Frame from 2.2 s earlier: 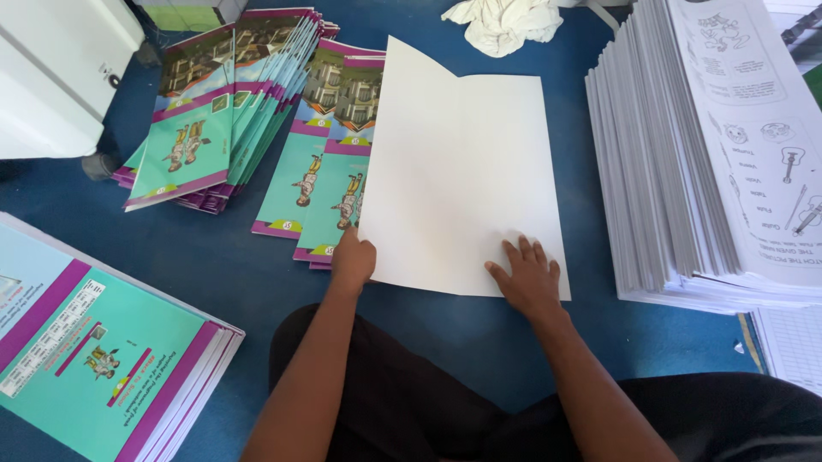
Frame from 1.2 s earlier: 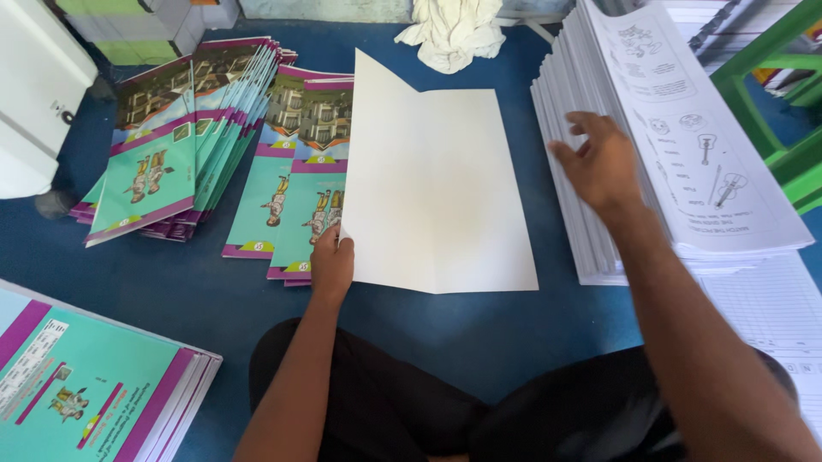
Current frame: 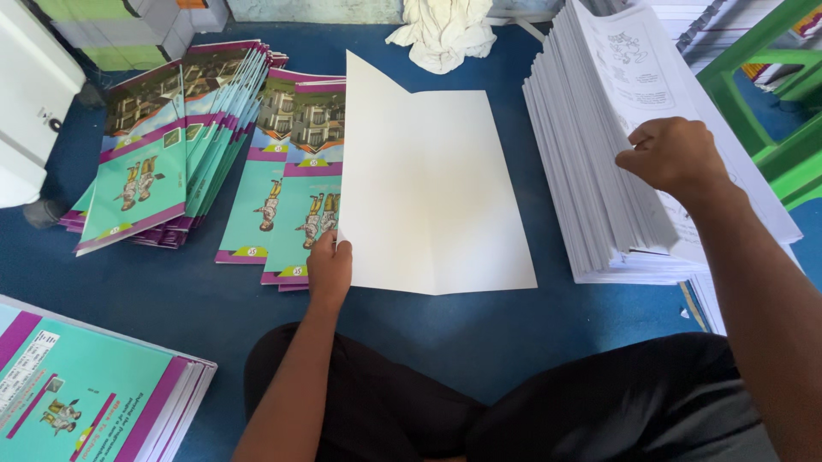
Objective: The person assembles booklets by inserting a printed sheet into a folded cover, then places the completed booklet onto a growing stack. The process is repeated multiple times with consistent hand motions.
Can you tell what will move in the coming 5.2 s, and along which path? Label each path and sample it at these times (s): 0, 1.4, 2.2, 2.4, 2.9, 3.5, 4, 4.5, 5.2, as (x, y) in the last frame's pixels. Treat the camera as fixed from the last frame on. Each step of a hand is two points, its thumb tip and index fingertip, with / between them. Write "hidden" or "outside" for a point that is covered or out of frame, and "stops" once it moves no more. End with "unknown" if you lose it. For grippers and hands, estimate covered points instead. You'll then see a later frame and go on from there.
teal and purple booklet cover with white inside: (426, 187) (427, 187) (428, 186) (428, 185) (424, 193) (415, 207) (411, 208) (426, 197) (467, 190)
folded printed inner sheets: (674, 113) (641, 140) (636, 136) (629, 129) (541, 145) (475, 186) (468, 187) (471, 185) hidden
left hand: (344, 244)/(347, 241) (345, 244)/(349, 239) (347, 244)/(352, 235) (354, 236)/(358, 221) (370, 238)/(373, 213) (397, 243)/(399, 224) (397, 242)/(404, 227) (407, 231)/(424, 228) (437, 276)/(440, 265)
right hand: (625, 163)/(638, 145) (639, 179)/(682, 191) (667, 165)/(667, 174) (664, 158)/(664, 152) (574, 181)/(573, 167) (505, 214)/(505, 204) (498, 213)/(496, 202) (499, 215)/(498, 203) (506, 224)/(501, 216)

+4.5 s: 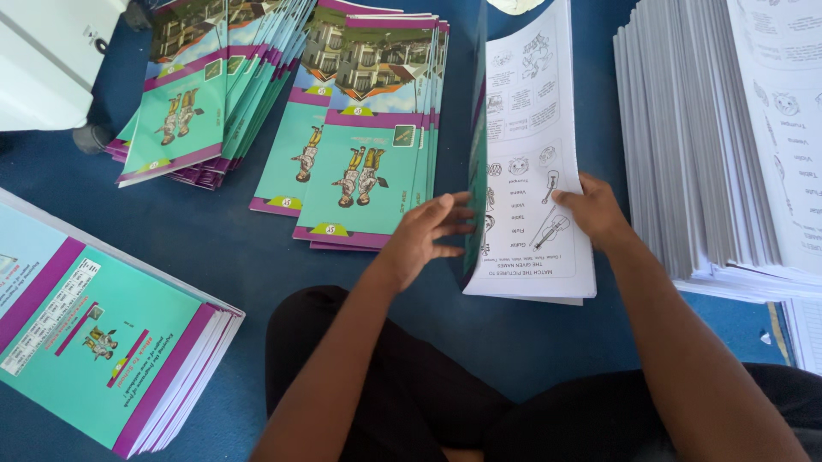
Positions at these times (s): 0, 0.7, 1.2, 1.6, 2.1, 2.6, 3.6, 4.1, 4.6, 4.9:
teal and purple booklet cover with white inside: (478, 167) (523, 160) (516, 168) (513, 180) (514, 189) (511, 154) (561, 87) (543, 84) (432, 59) (323, 57)
left hand: (451, 204)/(469, 201) (476, 252)/(480, 240) (466, 237)/(474, 232) (461, 243)/(467, 237) (463, 249)/(468, 245) (456, 182)/(464, 178) (490, 129)/(491, 113) (484, 119)/(486, 108) (375, 74)/(373, 56) (238, 44)/(239, 32)
right hand: (556, 194)/(557, 180) (560, 203)/(556, 193) (556, 203)/(550, 206) (550, 201)/(542, 202) (551, 213)/(545, 210) (553, 198)/(553, 174) (566, 169)/(581, 133) (566, 164)/(579, 138) (513, 168)/(516, 142) (434, 145)/(432, 106)

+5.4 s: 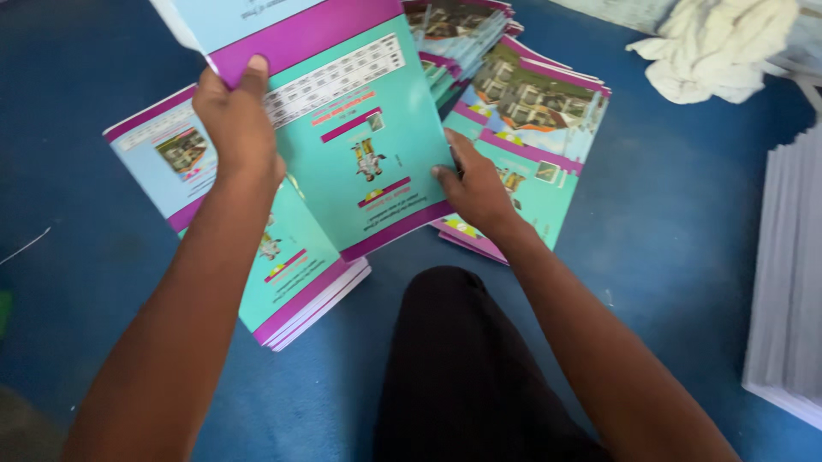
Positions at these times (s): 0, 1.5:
teal and purple booklet cover with white inside: (327, 96) (240, 214)
left hand: (256, 57)/(255, 51) (211, 215)/(191, 219)
right hand: (439, 171)/(442, 129) (356, 251)/(349, 224)

